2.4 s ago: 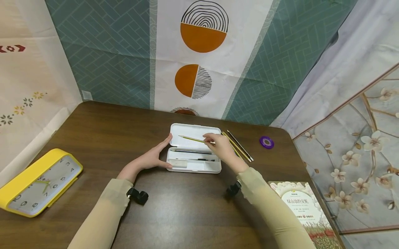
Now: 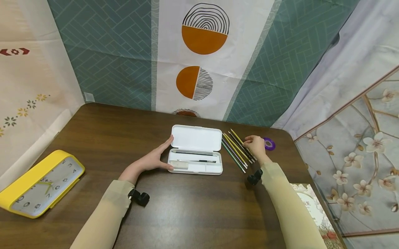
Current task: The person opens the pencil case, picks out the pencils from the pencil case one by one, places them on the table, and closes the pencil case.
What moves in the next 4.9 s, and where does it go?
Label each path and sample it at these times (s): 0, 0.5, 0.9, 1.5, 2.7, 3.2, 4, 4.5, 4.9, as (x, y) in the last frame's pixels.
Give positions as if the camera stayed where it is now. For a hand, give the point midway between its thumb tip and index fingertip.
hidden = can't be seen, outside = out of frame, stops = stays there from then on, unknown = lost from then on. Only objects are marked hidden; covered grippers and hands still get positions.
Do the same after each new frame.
right hand: (243, 142) (243, 142) (243, 141) (229, 126) (192, 148) (192, 153) stops

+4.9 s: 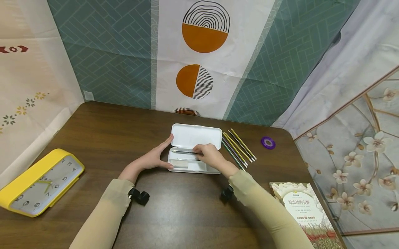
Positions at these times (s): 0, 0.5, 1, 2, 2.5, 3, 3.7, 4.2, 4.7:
dark green pencil: (194, 153) (194, 154) (193, 156) (193, 154) (195, 143) (220, 126) (246, 127) (249, 138) (248, 142)
right hand: (192, 154) (192, 155) (191, 155) (192, 152) (197, 142) (222, 126) (247, 128) (249, 136) (247, 139)

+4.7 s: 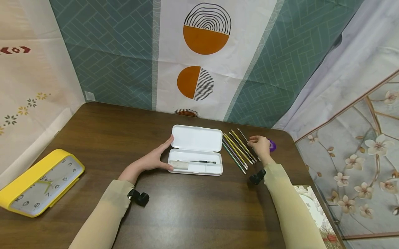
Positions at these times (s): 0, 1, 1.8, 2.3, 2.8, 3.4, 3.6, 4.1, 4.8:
right hand: (248, 141) (247, 143) (239, 131) (224, 128) (219, 133) (220, 132) (221, 133) (223, 135) (225, 148)

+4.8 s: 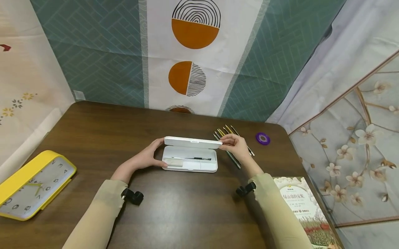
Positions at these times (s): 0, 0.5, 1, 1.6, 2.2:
right hand: (219, 144) (217, 153) (214, 153) (211, 156) (210, 157)

